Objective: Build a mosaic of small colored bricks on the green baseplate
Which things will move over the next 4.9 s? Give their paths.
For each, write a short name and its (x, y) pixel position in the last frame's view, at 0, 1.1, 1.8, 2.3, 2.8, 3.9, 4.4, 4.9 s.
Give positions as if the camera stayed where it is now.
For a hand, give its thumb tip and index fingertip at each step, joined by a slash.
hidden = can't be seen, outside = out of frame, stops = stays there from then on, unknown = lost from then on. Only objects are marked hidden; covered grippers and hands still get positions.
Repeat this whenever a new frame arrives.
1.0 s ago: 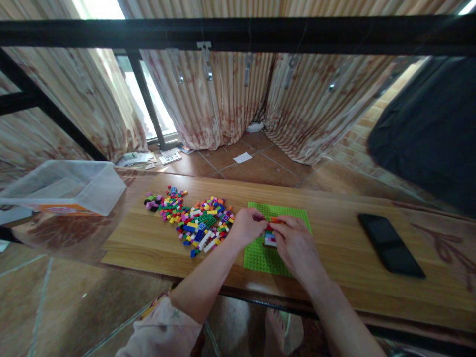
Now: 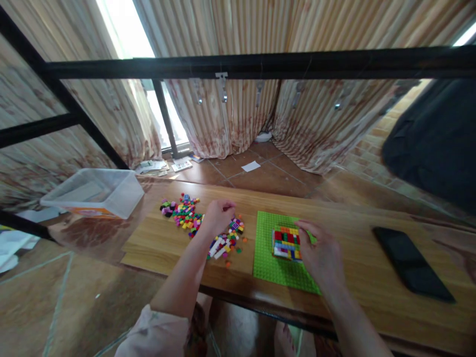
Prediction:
left hand: (233, 210)/(237, 210) (238, 231)/(243, 236) (275, 231)/(284, 228) (285, 233)/(286, 220) (286, 232)/(287, 222) (276, 232)/(280, 228) (279, 237)/(283, 235) (278, 237)/(282, 232)
right hand: (301, 230)/(294, 225) (290, 229)/(282, 226) (295, 231)/(287, 227) (291, 233)/(284, 229) (287, 234)/(281, 230) (285, 234)/(282, 238) (290, 234)/(285, 234) (291, 231)/(290, 226)

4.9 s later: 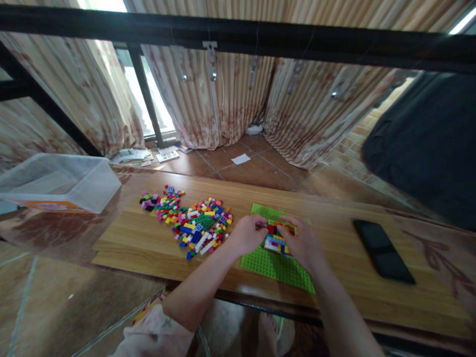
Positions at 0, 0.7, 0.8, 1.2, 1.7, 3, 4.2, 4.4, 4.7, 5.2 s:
left hand: (266, 231)/(270, 226) (268, 231)/(271, 228) (266, 231)/(269, 227) (229, 210)/(236, 212) (221, 226)/(229, 227) (268, 230)/(268, 236) (256, 222)/(261, 224) (255, 223)/(259, 226) (253, 223)/(258, 227) (216, 203)/(222, 205)
right hand: (279, 224)/(278, 219) (278, 226)/(274, 222) (278, 226)/(274, 221) (294, 221)/(287, 219) (289, 226)/(287, 227) (283, 225)/(282, 222) (273, 229)/(280, 214) (273, 229)/(280, 216) (272, 229)/(280, 215) (291, 215)/(288, 210)

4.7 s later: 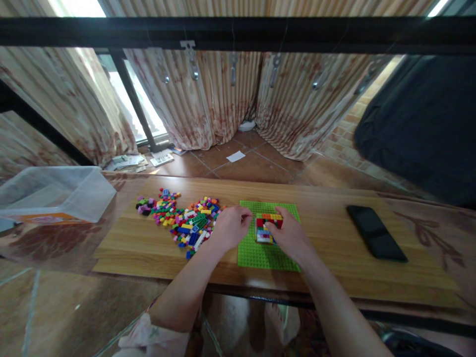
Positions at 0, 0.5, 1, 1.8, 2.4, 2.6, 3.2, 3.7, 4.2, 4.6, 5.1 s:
long white brick: (199, 240) (199, 240) (199, 240) (203, 241) (205, 242) (204, 234) (241, 224) (261, 237) (266, 234) stops
left hand: (249, 218)/(254, 221) (211, 202)/(217, 204) (191, 204)/(199, 207) (195, 205)/(200, 207) (197, 207)/(201, 211) (196, 207)/(202, 210) (240, 223)/(245, 227) (259, 236)/(260, 239) (259, 233)/(261, 238) stops
right hand: (268, 222)/(275, 208) (284, 207)/(281, 202) (214, 261)/(212, 255) (207, 243)/(201, 234) (213, 240)/(207, 237) (210, 235)/(207, 233) (244, 226)/(241, 226) (266, 237)/(265, 240) (273, 235)/(274, 234) (278, 234)/(279, 229) (278, 233)/(279, 231)

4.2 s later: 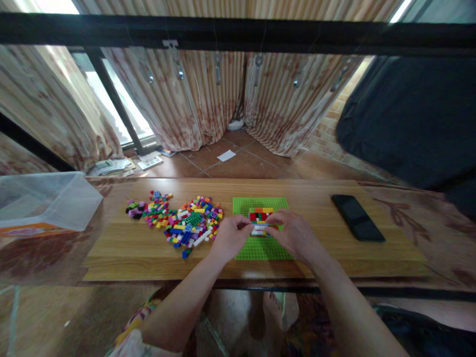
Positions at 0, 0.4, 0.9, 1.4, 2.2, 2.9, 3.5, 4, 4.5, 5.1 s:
small green brick: hidden hidden hidden hidden hidden hidden hidden hidden (224, 226) (272, 227)
left hand: (252, 227)/(254, 232) (251, 226)/(252, 231) (251, 226)/(252, 231) (249, 223)/(251, 232) (191, 194)/(194, 200) (184, 197)/(187, 201) (185, 197)/(188, 201) (188, 199)/(192, 206) (207, 206)/(210, 211) (244, 229)/(249, 235)
right hand: (266, 228)/(266, 227) (270, 227)/(271, 222) (270, 226)/(271, 223) (270, 222)/(272, 222) (217, 243)/(212, 245) (191, 245)/(181, 239) (226, 230)/(222, 232) (225, 237)/(221, 233) (230, 225)/(224, 227) (275, 228)/(270, 227)

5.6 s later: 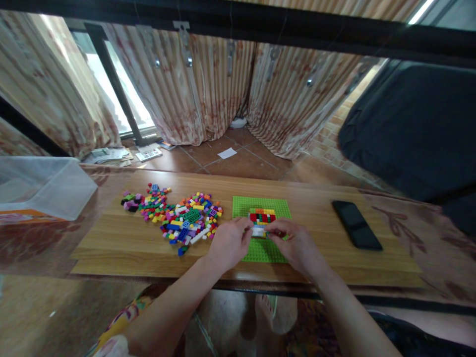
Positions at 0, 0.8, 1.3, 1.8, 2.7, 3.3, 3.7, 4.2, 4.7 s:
small orange brick: hidden hidden hidden hidden (220, 231) (263, 225) (252, 232) stops
left hand: (251, 231)/(254, 233) (249, 233)/(254, 232) (235, 216)/(240, 220) (199, 198)/(205, 199) (207, 205)/(212, 207) (236, 226)/(240, 231) (244, 230)/(249, 236) (250, 232)/(254, 240) (248, 231)/(252, 238)
right hand: (270, 233)/(264, 233) (270, 234)/(266, 236) (285, 215)/(283, 213) (224, 242)/(217, 243) (226, 235)/(220, 237) (266, 227)/(263, 227) (255, 233)/(252, 235) stops

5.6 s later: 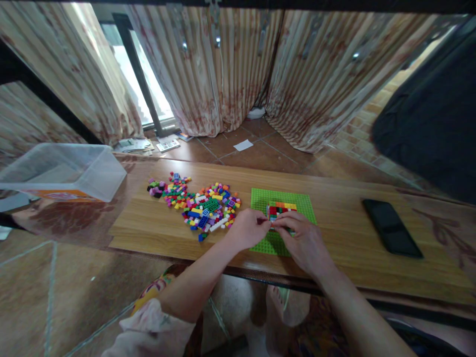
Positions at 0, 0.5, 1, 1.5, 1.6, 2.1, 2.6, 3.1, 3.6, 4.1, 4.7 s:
small pink brick: hidden hidden hidden hidden hidden hidden (234, 224) (267, 219) (273, 219) (280, 225) (275, 223)
left hand: (268, 223)/(268, 233) (268, 223)/(269, 231) (268, 219)/(270, 230) (235, 186)/(239, 193) (234, 188)/(238, 194) (231, 190)/(235, 196) (238, 195)/(241, 202) (274, 219)/(271, 220) (280, 221)/(280, 220) (268, 220)/(270, 222) (273, 222)/(275, 225)
right hand: (276, 225)/(270, 227) (275, 224)/(270, 228) (279, 223)/(274, 226) (252, 226)/(245, 228) (240, 231)/(234, 231) (229, 230)/(228, 228) (236, 231)/(229, 230) (269, 222)/(261, 210) (276, 224)/(268, 217) (282, 227)/(277, 221) (278, 226)/(272, 225)

